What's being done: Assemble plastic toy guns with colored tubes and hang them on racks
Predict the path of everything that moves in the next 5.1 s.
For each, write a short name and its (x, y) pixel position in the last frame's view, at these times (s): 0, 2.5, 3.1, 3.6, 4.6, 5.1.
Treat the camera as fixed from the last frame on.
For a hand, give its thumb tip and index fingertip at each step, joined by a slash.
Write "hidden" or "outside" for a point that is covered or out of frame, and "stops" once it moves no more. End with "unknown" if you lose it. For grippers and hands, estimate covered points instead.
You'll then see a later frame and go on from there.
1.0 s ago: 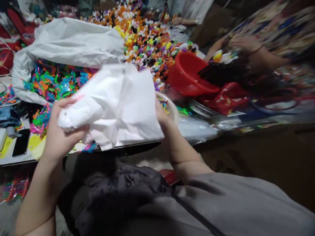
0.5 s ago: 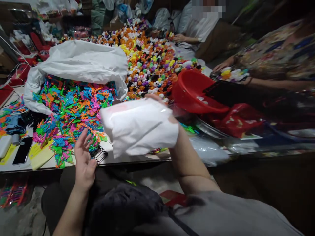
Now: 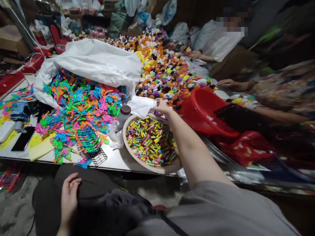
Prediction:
white tissue pack: (142, 106) (138, 116) stops
blue and pink toy guns: (85, 162) (85, 162) (85, 168) (73, 203) (68, 210) (71, 203)
left hand: (77, 179)/(76, 175) (63, 178)/(65, 177) (84, 166)/(82, 163) (69, 200)/(68, 196) (75, 205)/(72, 201) (77, 199)/(74, 197)

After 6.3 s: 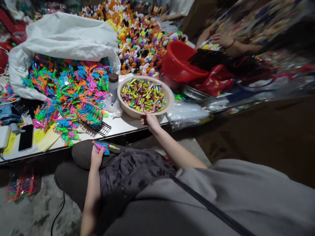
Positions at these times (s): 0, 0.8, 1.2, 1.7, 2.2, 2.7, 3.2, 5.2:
blue and pink toy guns: (101, 147) (102, 146) (104, 147) (90, 149) (86, 177) (97, 149) (98, 130) hidden
green toy gun with tube: hidden hidden hidden hidden (69, 133) (109, 126) (109, 120) hidden
left hand: (105, 145)/(100, 144) (105, 145)/(101, 144) (106, 145)/(102, 144) (97, 154)/(97, 152) (93, 179)/(87, 181) (97, 148)/(94, 147) (99, 133)/(97, 132) (101, 137)/(100, 135)
right hand: (144, 110)/(142, 116) (123, 127)/(123, 131) (113, 146)/(110, 144) (97, 154)/(96, 155) (78, 142)/(81, 141) (105, 130)/(105, 128) (106, 125)/(108, 124) (103, 135)/(104, 136)

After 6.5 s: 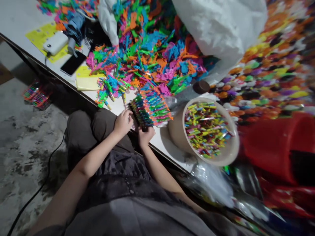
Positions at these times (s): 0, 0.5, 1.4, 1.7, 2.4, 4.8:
white tissue pack: (209, 96) (209, 96) (209, 96) (209, 96) (209, 96) (239, 86)
black rack of toy guns: (149, 108) (146, 101) (140, 95) (141, 95) (142, 97) (143, 100)
left hand: (129, 116)/(132, 113) (130, 116)/(131, 113) (129, 109)/(130, 104) (129, 110)/(130, 105) (125, 109)/(126, 105) (115, 102)/(112, 98)
right hand: (140, 125)/(142, 128) (131, 122)/(132, 120) (138, 113)/(139, 114) (138, 114)/(139, 115) (140, 114)/(141, 114) (272, 64)/(285, 55)

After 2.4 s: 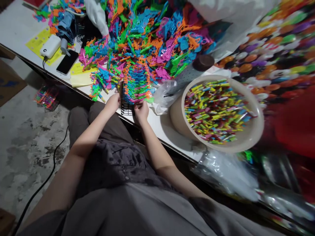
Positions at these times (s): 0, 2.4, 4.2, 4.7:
white tissue pack: (217, 71) (257, 55) (105, 121) (104, 115)
left hand: (119, 101)/(120, 98) (108, 96)/(106, 93) unknown
right hand: (136, 105)/(138, 104) (297, 17)/outside (91, 159)/(88, 141) (99, 135)/(95, 127)

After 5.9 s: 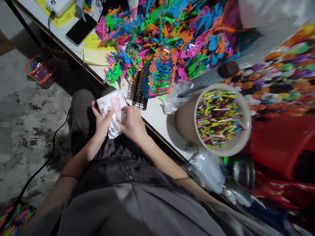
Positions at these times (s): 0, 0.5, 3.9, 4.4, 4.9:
white tissue pack: (113, 110) (114, 111) outside outside outside
left hand: (112, 109)/(95, 101) (103, 116)/(100, 112) outside (117, 75)/(107, 62) (107, 65)/(101, 56)
right hand: (118, 119)/(121, 112) (124, 119)/(122, 119) (116, 112)/(109, 112) unknown

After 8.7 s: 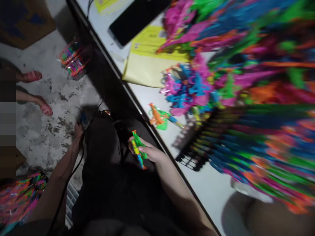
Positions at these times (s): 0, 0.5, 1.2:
green toy gun with tube: (138, 148) outside (239, 162)
blue toy gun: (84, 119) (99, 137) (173, 227)
right hand: (137, 149)/(130, 142) outside/(252, 203) (231, 172)/(251, 164)

